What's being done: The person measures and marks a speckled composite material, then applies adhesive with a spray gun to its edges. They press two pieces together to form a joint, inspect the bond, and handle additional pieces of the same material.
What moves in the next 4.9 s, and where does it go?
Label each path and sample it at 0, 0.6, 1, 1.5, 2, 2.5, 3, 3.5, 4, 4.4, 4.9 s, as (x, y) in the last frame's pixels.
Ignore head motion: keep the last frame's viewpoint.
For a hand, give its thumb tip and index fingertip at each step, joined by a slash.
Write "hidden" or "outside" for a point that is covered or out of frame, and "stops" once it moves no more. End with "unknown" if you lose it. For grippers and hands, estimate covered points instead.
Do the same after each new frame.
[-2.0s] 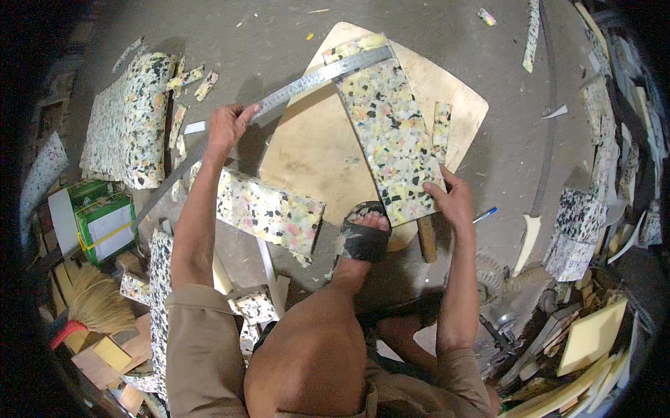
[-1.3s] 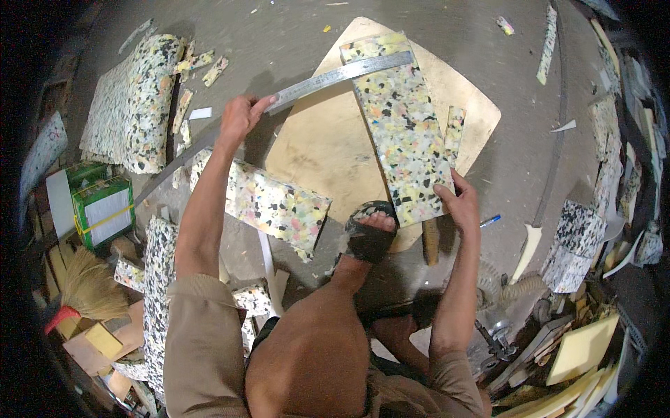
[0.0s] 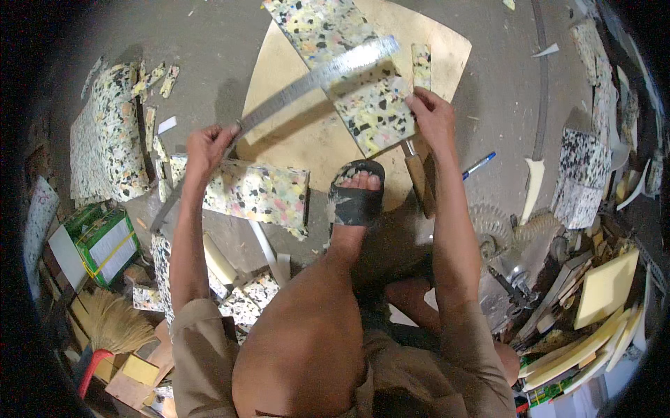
long steel ruler: (259, 113) (282, 160) (279, 171) (274, 184) (285, 181) (286, 180) (289, 182) (267, 203) (261, 204) (272, 194) (271, 196)
long knife with wooden handle: (409, 154) (409, 154) (409, 154) (409, 154) (409, 154) (409, 154) (409, 154) (395, 206) (384, 192) (392, 173) (393, 196)
left hand: (233, 129)/(222, 145) (270, 161)/(249, 176) (269, 174)/(240, 191) (263, 184)/(239, 205) (283, 178)/(273, 193) (286, 176)/(272, 193) (287, 172)/(271, 189) (291, 165)/(276, 177) stops
right hand: (412, 100)/(419, 92) (417, 119)/(421, 106) (424, 118)/(429, 105) (416, 110)/(419, 99) (413, 114)/(420, 102) (413, 115)/(420, 104) (430, 128)/(436, 121) (420, 196)/(434, 185) (423, 187)/(436, 185) stops

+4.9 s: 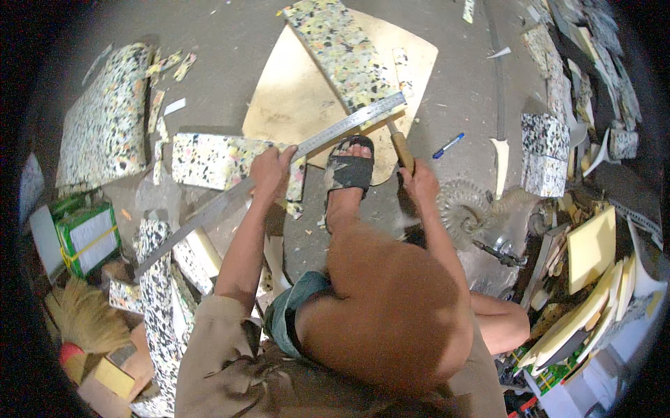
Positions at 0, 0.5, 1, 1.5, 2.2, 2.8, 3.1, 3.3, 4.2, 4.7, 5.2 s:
long steel ruler: (281, 160) (252, 186) (247, 206) (266, 210) (571, 282) (492, 82) (511, 76) stops
thin speckled foam slab: (340, 54) (340, 54) (340, 54) (340, 54) (340, 54) (340, 54) (340, 54) (340, 54) (348, 56) (374, 79) (364, 79)
thick speckled foam slab: (232, 164) (232, 164) (232, 164) (232, 164) (232, 164) (232, 164) (238, 166) (236, 162) (252, 103) (280, 81) (282, 77)
long knife with wooden handle: (395, 131) (392, 135) (424, 151) (529, 303) hidden hidden hidden hidden hidden hidden hidden
small speckled foam strip: (402, 71) (402, 71) (402, 71) (402, 71) (402, 71) (402, 71) (402, 71) (402, 65) (507, 78) stops
left hand: (295, 148)/(277, 164) (298, 145)/(282, 159) (299, 137)/(280, 144) (286, 114)/(271, 112) (456, 164)/(447, 130) (230, 161)/(216, 175) (231, 172)/(232, 176) (230, 166)/(225, 172) (230, 119)/(236, 108) (260, 125)/(256, 104) (260, 117)/(255, 101)
right hand: (403, 171)/(415, 166) (399, 178)/(414, 171) (493, 209)/(501, 202) (488, 331)/(499, 329) (495, 243)/(509, 230) (487, 149)/(496, 155) (433, 96)/(439, 87) (401, 77)/(411, 69) (386, 94)/(391, 90) (400, 130)/(407, 113) (392, 128)/(400, 110)

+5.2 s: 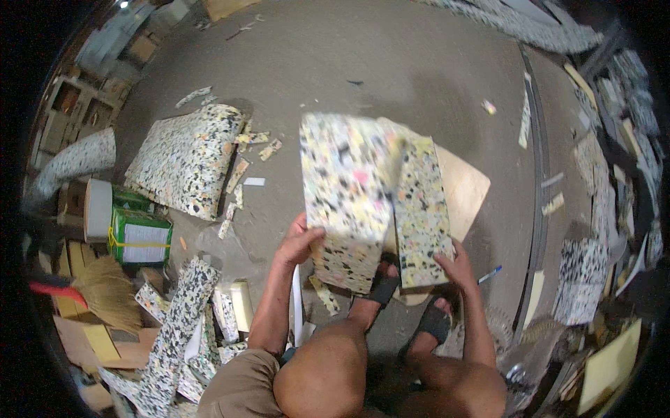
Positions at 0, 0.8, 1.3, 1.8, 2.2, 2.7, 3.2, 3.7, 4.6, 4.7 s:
thin speckled foam slab: (421, 207) (418, 182) (418, 182) (409, 211) (426, 210) (438, 236) stops
thick speckled foam slab: (349, 199) (374, 199) (375, 209) (312, 214) (320, 205) (402, 214) (427, 225) (429, 225) (416, 232) (418, 232)
left hand: (324, 229)/(323, 210) (336, 171)/(342, 175) (336, 190)/(338, 188) (273, 201)/(288, 195) (282, 191)/(300, 184) (381, 185)/(382, 179) (403, 212)/(394, 209) (402, 207)/(396, 207) (360, 230)/(345, 242) (363, 235)/(351, 245)
right hand: (436, 257)/(448, 239) (432, 244)/(425, 239) (399, 256)/(397, 255) (427, 247)/(429, 251) (432, 250)/(435, 240) (438, 258)/(434, 249) (430, 243)/(435, 244) (431, 238)/(435, 245) (443, 238)/(440, 241) (442, 239)/(440, 242)

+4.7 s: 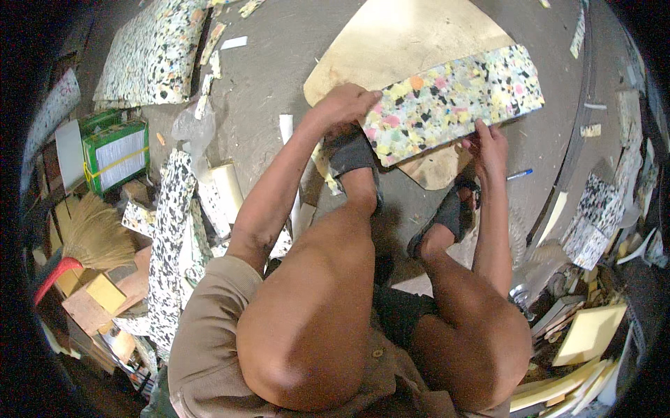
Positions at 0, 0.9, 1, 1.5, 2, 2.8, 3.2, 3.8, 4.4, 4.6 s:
thick speckled foam slab: (452, 102) (453, 96) (458, 87) (457, 62) (452, 79) (439, 78) (439, 77) (426, 101) (399, 90) (351, 96)
left hand: (378, 97)/(360, 108) (374, 56)/(361, 59) (385, 31)/(363, 30) (380, 24)/(369, 27) (355, 55)/(352, 31) (359, 44)/(349, 45) (360, 43)/(345, 44) (326, 68)/(318, 50) (274, 61)/(290, 46) (294, 73)/(323, 59)
right hand: (477, 118)/(472, 121) (530, 111)/(531, 119) (532, 118)/(534, 131) (525, 114)/(522, 126) (526, 150)/(534, 136) (508, 124)/(512, 120) (509, 122)/(514, 120) (497, 167)/(513, 151) (464, 192)/(482, 166) (448, 188)/(449, 166)

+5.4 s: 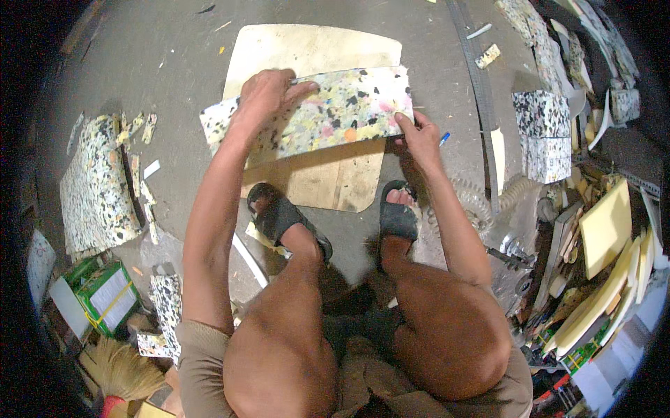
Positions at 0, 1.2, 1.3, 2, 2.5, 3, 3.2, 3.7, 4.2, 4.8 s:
thin speckled foam slab: hidden hidden hidden (307, 89) (307, 98) (299, 104) (296, 103) hidden hidden hidden
thick speckled foam slab: (312, 113) (306, 117) (308, 116) (313, 125) (312, 136) (309, 137) (309, 135) (300, 121) (310, 119) (329, 119)
left hand: (311, 86)/(290, 78) (225, 131)/(225, 136) (228, 129)/(229, 133) (234, 145)/(223, 139) (235, 159)/(229, 153) (244, 161)/(232, 151) (244, 161)/(226, 147) (238, 123)/(233, 128) (233, 129)/(226, 135) (355, 79)/(337, 72)
right hand: (397, 117)/(396, 114) (396, 111)/(408, 105) (399, 112)/(410, 112) (404, 123)/(404, 112) (403, 124)/(406, 106) (415, 123)/(410, 114) (416, 122)/(411, 116) (402, 89)/(402, 97) (403, 92)/(397, 96) (415, 118)/(401, 122)

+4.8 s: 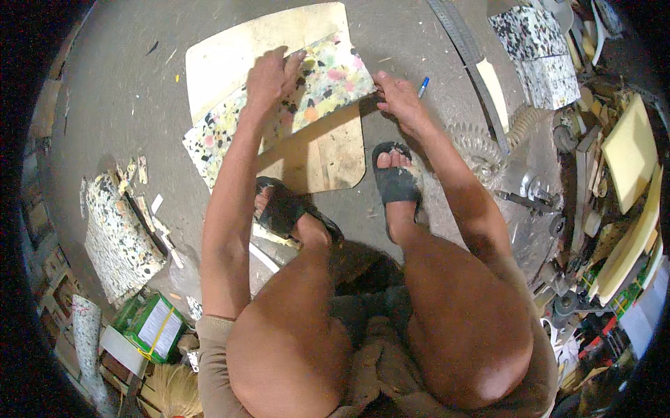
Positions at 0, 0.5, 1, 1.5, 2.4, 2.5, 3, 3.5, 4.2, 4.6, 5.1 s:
thin speckled foam slab: hidden hidden hidden (272, 101) (252, 101) (252, 101) (252, 101) (247, 118) (163, 143) (144, 121) (145, 111)
thick speckled foam slab: (283, 107) (283, 98) (279, 91) (204, 134) (245, 143) (244, 154) (227, 256) (223, 293) stops
metal spray gun with canister: (538, 196) (538, 196) (538, 196) (538, 196) (538, 196) (538, 196) (538, 196) (538, 196) (536, 188) (501, 136) (84, 301)
left hand: (301, 56)/(284, 56) (307, 58)/(290, 65) (260, 75)/(248, 71) (183, 111)/(196, 104) (298, 128)/(273, 104) (298, 144)/(278, 119) (222, 247)/(206, 237) (219, 153)/(221, 162) (194, 175)/(182, 149) (186, 146)/(168, 127) (190, 141)/(169, 117)
right hand: (381, 74)/(372, 82) (364, 92)/(363, 87) (339, 137)/(355, 95) (295, 144)/(295, 91) (340, 106)/(343, 78) (332, 123)/(337, 98) (413, 166)/(410, 161) (520, 184)/(518, 190) (537, 180)/(540, 184) (524, 142)/(526, 140) (224, 175)/(237, 156)

